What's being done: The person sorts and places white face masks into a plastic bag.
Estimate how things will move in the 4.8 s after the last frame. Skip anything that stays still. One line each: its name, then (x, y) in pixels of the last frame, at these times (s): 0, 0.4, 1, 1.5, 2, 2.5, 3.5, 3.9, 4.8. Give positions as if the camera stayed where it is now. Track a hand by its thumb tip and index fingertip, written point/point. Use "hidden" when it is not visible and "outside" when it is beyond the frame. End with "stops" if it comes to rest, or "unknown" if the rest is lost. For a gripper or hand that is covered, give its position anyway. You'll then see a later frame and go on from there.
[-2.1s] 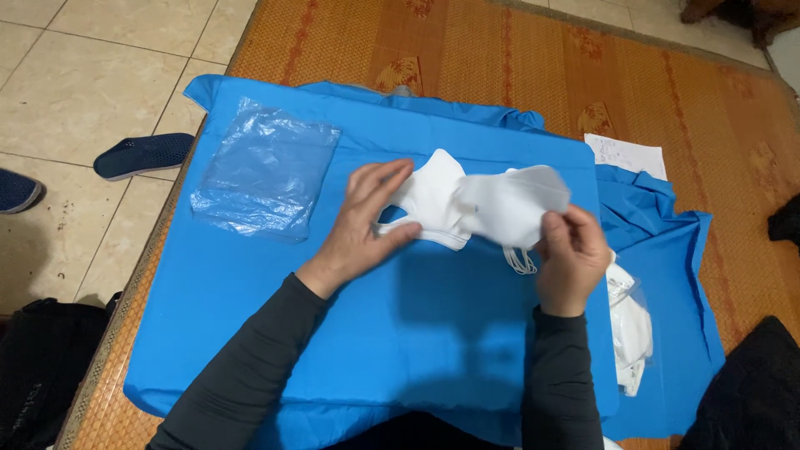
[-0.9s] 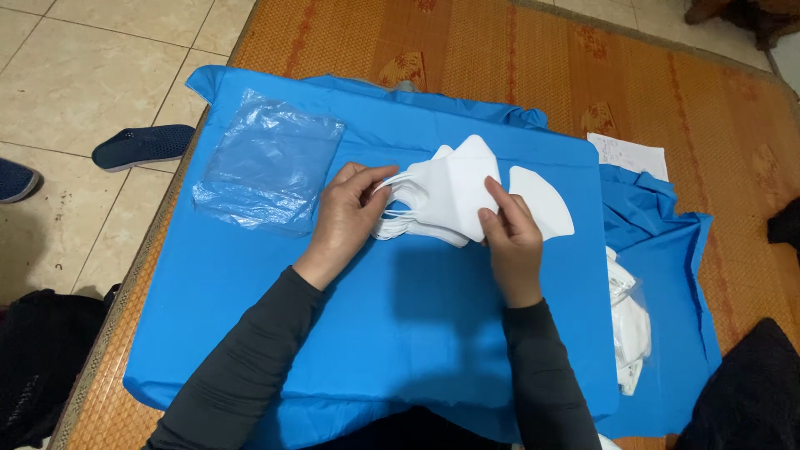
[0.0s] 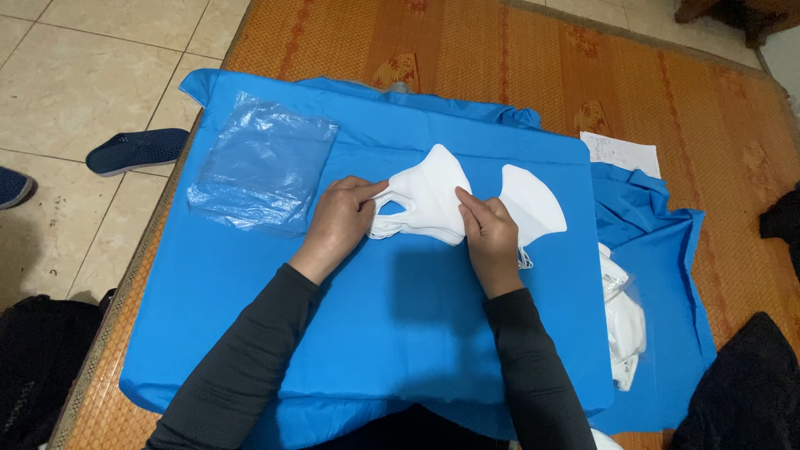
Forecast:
white face mask: (530, 206) (530, 206) (530, 206) (531, 204) (497, 197) (461, 201) (425, 197) (430, 194) (440, 189)
left hand: (371, 201)/(385, 185) (391, 201)/(380, 173) (390, 196)/(378, 173) (391, 197)/(379, 173) (421, 226)/(414, 169) (424, 235)/(414, 166) (385, 204)/(391, 175) (382, 204)/(400, 183) (390, 196)/(380, 152)
right hand: (462, 209)/(459, 191) (521, 202)/(524, 181) (539, 222)/(573, 190) (543, 221)/(559, 202) (530, 216)/(522, 208) (500, 219)/(500, 191) (460, 210)/(458, 193) (461, 211)/(454, 193) (538, 219)/(574, 187)

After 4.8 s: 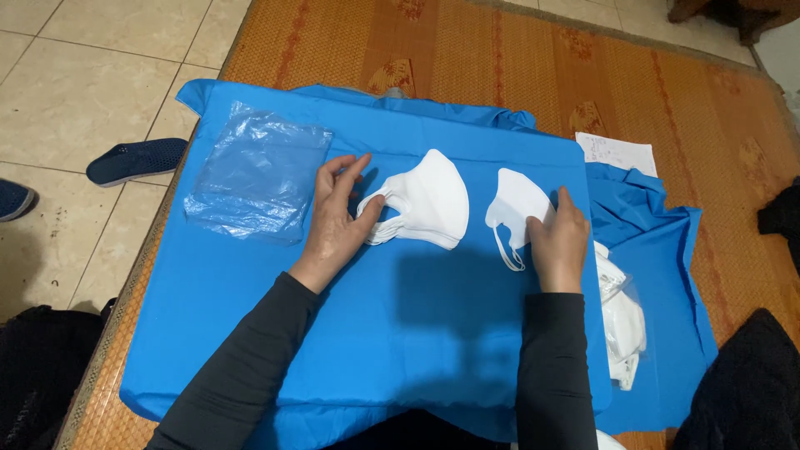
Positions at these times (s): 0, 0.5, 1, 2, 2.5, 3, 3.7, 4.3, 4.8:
stack of white face masks: (424, 206) (424, 206) (424, 206) (421, 205) (424, 203) (431, 203) (427, 260) (430, 268) (430, 268)
white face mask: (519, 206) (517, 195) (452, 207) (419, 200) hidden hidden hidden hidden hidden
left hand: (383, 200)/(372, 157) (389, 207)/(385, 167) (423, 239)/(408, 169) (377, 206)/(383, 181) (407, 176)/(389, 189) (437, 195)/(412, 174) (428, 281)/(431, 243) (429, 289)/(426, 250) (430, 288)/(429, 251)
right hand: (532, 219)/(567, 187) (546, 210)/(556, 202) (495, 220)/(495, 211) (455, 212)/(455, 195) (456, 211)/(452, 194) (460, 213)/(478, 182) (452, 282)/(460, 235) (452, 291)/(489, 241) (439, 294)/(466, 239)

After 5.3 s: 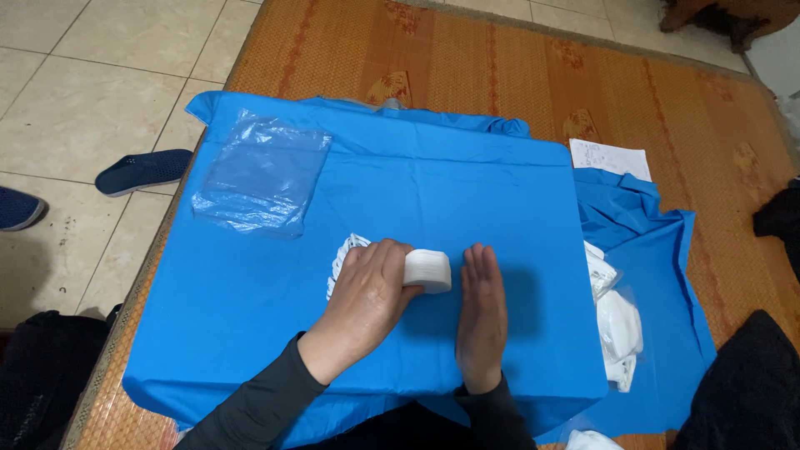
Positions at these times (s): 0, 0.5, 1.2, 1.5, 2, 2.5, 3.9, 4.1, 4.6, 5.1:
clear plastic bag: (262, 174) (262, 174) (262, 174) (262, 174) (374, 215) (392, 220) (394, 222) (393, 214) stops
stack of white face masks: (414, 270) (413, 274) (404, 293) (404, 295) (391, 299) (390, 295) (389, 289) (385, 280) (385, 272) (383, 267)
left hand: (419, 289)/(412, 256) (417, 292)/(406, 257) (348, 321)/(343, 275) (233, 203)/(231, 162) (357, 248)/(358, 239) (378, 231)/(371, 226) (385, 269)/(375, 235) (377, 258)/(366, 226) (372, 250)/(357, 224) (356, 245)/(353, 223)
right hand: (487, 285)/(487, 249) (431, 298)/(451, 242) (432, 288)/(440, 249) (431, 289)/(439, 251) (421, 292)/(422, 256) (411, 293)/(417, 252) (417, 284)/(412, 262) (387, 328)/(401, 254) (408, 296)/(388, 251) (398, 294)/(384, 247)

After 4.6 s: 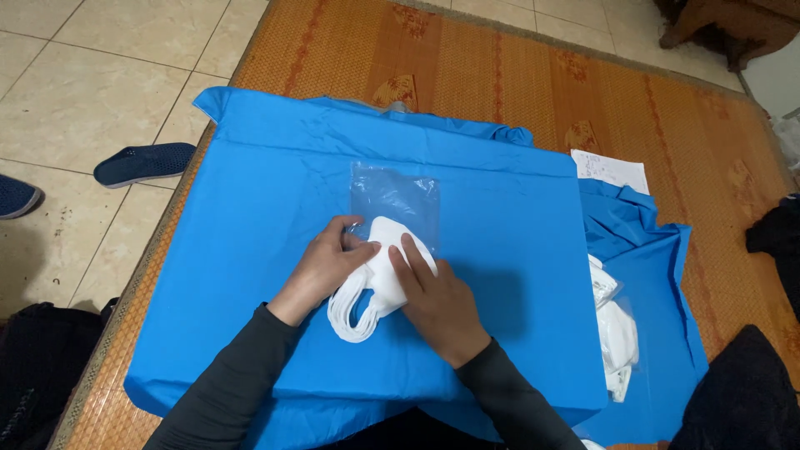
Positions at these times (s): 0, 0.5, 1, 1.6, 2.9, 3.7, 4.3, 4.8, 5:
clear plastic bag: (394, 212) (396, 211) (399, 207) (394, 204) (378, 195) (386, 196) stops
stack of white face masks: (388, 270) (386, 265) (395, 248) (395, 202) (378, 181) (388, 183) stops
left hand: (375, 247)/(360, 221) (359, 242)/(356, 220) (358, 239)/(353, 207) (355, 243)/(353, 205) (368, 231)/(351, 186) (378, 225)/(370, 172) (356, 213)/(369, 179) (359, 230)/(371, 201) (358, 228)/(371, 202)
right hand: (410, 295)/(392, 249) (400, 292)/(389, 244) (419, 266)/(382, 233) (401, 221)/(371, 178) (375, 229)/(387, 187) (384, 286)/(391, 258) (409, 229)/(402, 194) (398, 279)/(387, 253) (392, 280)/(394, 246)

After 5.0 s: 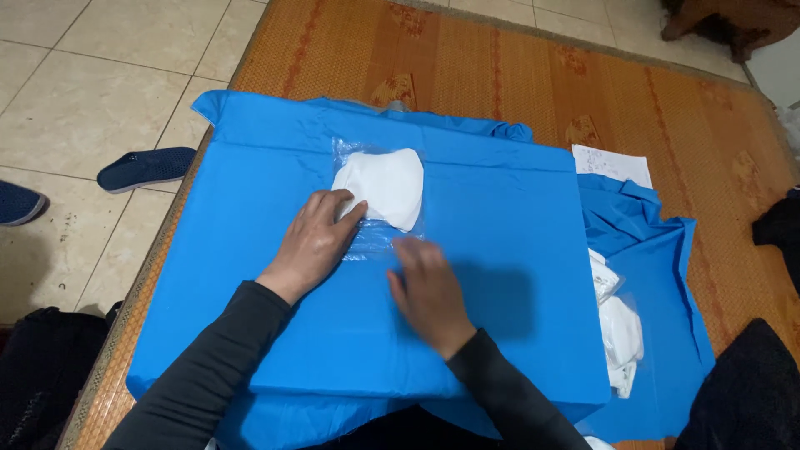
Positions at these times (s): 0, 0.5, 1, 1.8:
left hand: (352, 229)/(364, 203) (353, 230)/(365, 209) (349, 227)/(354, 217) (355, 240)/(352, 219)
right hand: (387, 280)/(387, 246) (390, 225)/(396, 200) (400, 238)/(398, 205) (422, 228)/(425, 226)

